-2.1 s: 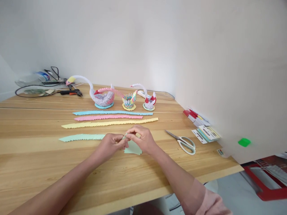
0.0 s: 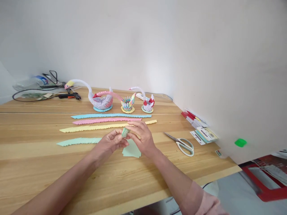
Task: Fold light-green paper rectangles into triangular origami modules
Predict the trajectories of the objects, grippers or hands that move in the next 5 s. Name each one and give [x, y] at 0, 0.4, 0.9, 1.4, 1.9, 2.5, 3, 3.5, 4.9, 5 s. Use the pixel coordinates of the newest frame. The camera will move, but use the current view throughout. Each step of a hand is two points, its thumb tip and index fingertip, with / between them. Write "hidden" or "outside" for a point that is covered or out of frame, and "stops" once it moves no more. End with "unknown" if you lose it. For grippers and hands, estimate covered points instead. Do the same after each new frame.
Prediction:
small folded light-green paper: [125, 133] [125, 130] [123, 132] [122, 132] [123, 131] [123, 131] [123, 131] [123, 130] [124, 139] [124, 140]
left hand: [124, 135]/[125, 134] [122, 133]/[124, 129] [123, 135]/[126, 131] [121, 132]/[124, 131] [123, 134]/[124, 139] [124, 137]/[125, 143] [124, 136]/[125, 142] [123, 133]/[122, 139] [123, 135]/[122, 141] [123, 135]/[122, 141]
right hand: [130, 132]/[126, 127] [132, 132]/[127, 128] [131, 134]/[124, 129] [130, 135]/[126, 139] [129, 135]/[127, 135] [129, 131]/[131, 135] [128, 131]/[132, 134] [125, 136]/[126, 124] [131, 135]/[123, 138] [130, 135]/[123, 138]

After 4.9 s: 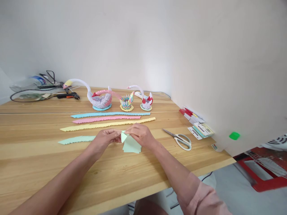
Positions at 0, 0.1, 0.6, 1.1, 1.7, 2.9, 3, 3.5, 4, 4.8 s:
small folded light-green paper: [123, 137] [124, 138] [125, 137] [127, 134] [125, 130] [133, 139] [133, 139] [127, 131] [125, 130] [124, 135]
left hand: [122, 132]/[122, 138] [122, 132]/[122, 139] [123, 132]/[122, 138] [124, 136]/[124, 141] [124, 134]/[123, 141] [129, 144]/[128, 150] [129, 142]/[128, 148] [126, 135]/[127, 139] [124, 134]/[124, 139] [124, 134]/[122, 141]
right hand: [130, 133]/[123, 136] [130, 133]/[123, 136] [126, 132]/[125, 134] [129, 131]/[127, 130] [128, 132]/[130, 134] [130, 130]/[132, 131] [136, 122]/[137, 125] [126, 135]/[128, 135] [136, 121]/[134, 126] [131, 132]/[124, 132]

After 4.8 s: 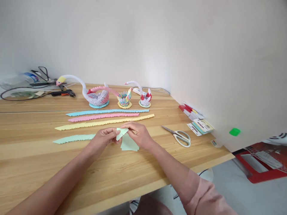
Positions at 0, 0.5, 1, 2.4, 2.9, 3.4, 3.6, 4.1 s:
right hand: [128, 130]/[121, 129] [126, 131]/[124, 128] [125, 130]/[124, 132] [125, 134]/[122, 135] [124, 133]/[124, 134] [124, 133]/[121, 128] [122, 134]/[122, 133] [125, 130]/[129, 134]

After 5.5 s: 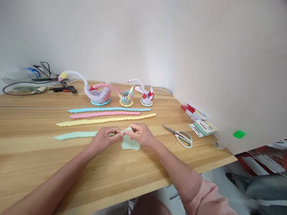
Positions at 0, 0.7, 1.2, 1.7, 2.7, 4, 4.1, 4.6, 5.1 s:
left hand: [124, 134]/[122, 139] [123, 134]/[124, 136] [125, 133]/[124, 136] [125, 136]/[125, 136] [125, 132]/[122, 135] [121, 130]/[121, 135] [121, 130]/[121, 135] [121, 129]/[120, 132] [124, 130]/[123, 131]
right hand: [126, 132]/[128, 136] [126, 128]/[133, 138] [127, 127]/[135, 138] [126, 126]/[133, 139] [124, 137]/[129, 138] [127, 129]/[127, 136] stops

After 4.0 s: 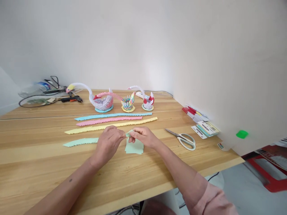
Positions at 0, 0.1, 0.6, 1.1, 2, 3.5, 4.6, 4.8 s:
right hand: [130, 133]/[130, 140] [130, 133]/[130, 140] [128, 139]/[131, 140] [131, 135]/[131, 138] [131, 131]/[131, 134] stops

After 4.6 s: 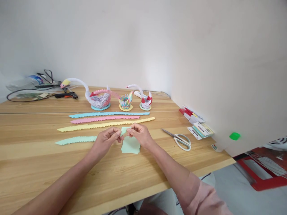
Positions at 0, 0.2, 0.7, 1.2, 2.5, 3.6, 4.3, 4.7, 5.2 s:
left hand: [121, 131]/[121, 136] [123, 134]/[121, 139] [124, 134]/[122, 140] [123, 134]/[119, 141] [121, 132]/[121, 138] [122, 135]/[121, 136] [122, 131]/[122, 126] [125, 135]/[125, 129] [124, 134]/[126, 129]
right hand: [127, 130]/[129, 132] [127, 129]/[128, 134] [125, 132]/[128, 134] [129, 127]/[130, 131] [129, 128]/[129, 131] [128, 133]/[125, 129] [127, 131]/[123, 127] [128, 131]/[124, 129] [127, 132]/[123, 130]

